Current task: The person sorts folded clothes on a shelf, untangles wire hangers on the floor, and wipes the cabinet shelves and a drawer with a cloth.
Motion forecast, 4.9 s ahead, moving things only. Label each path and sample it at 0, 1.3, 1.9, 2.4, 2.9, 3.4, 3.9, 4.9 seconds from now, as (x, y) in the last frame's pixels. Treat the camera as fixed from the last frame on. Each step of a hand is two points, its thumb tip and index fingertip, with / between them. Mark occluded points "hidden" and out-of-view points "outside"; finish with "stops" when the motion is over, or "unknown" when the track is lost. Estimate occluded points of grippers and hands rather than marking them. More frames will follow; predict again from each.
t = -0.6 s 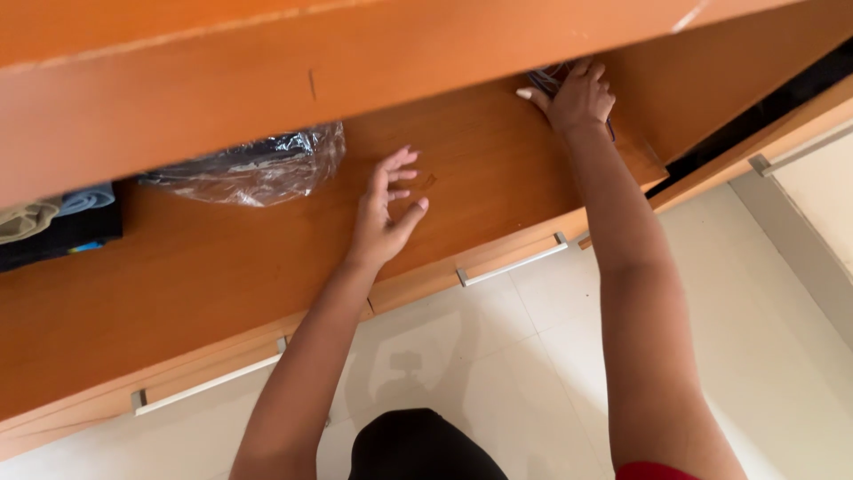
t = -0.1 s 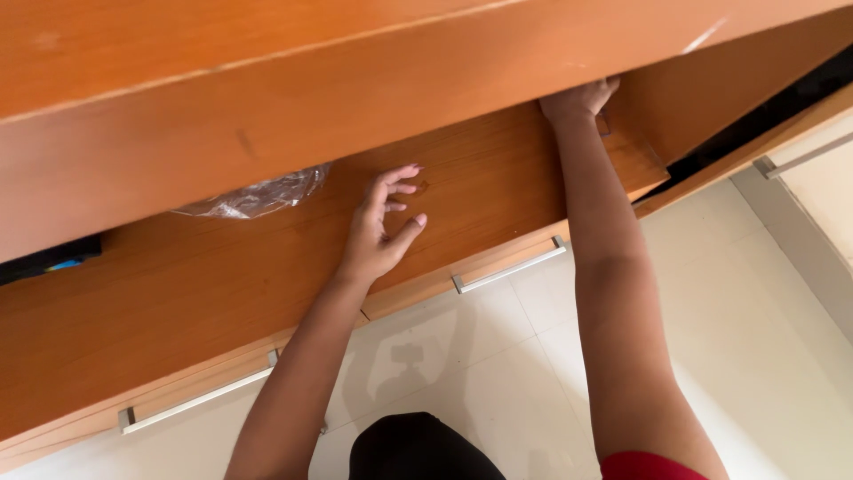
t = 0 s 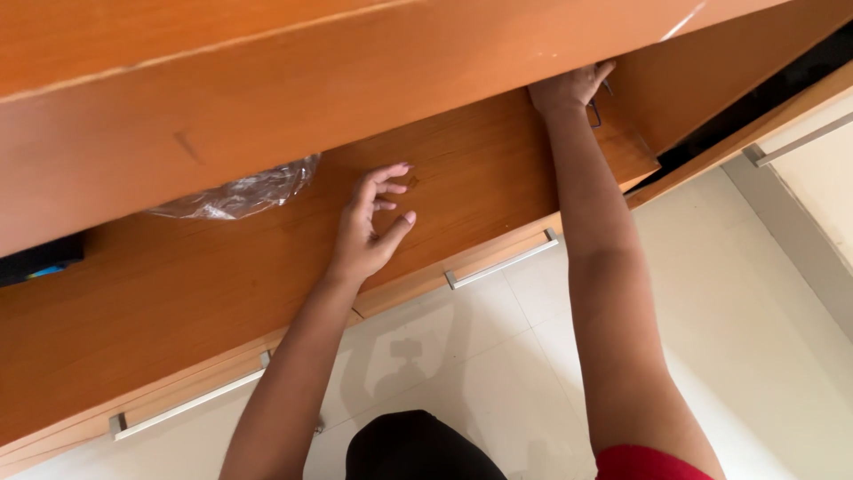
bunch of wire hangers: (597, 104) (559, 58) (570, 74) (570, 74) (570, 74) (570, 74) hidden hidden
black-and-white checkered cloth: hidden hidden outside (292, 386) (169, 462) (321, 206) (559, 178) (307, 278)
left hand: (414, 215)/(403, 170) (410, 212)/(408, 186) (278, 288)/(280, 292) (290, 401)/(279, 374) (116, 469)/(158, 429) (219, 275)/(220, 263) (237, 278)/(215, 262) (267, 288)/(235, 241)
right hand: (533, 66)/(563, 43) (576, 100)/(605, 92) (488, 230)/(482, 206) (239, 376)/(246, 371) (177, 479)/(134, 428) (322, 203)/(323, 150) (533, 188)/(554, 172) (300, 320)/(300, 277)

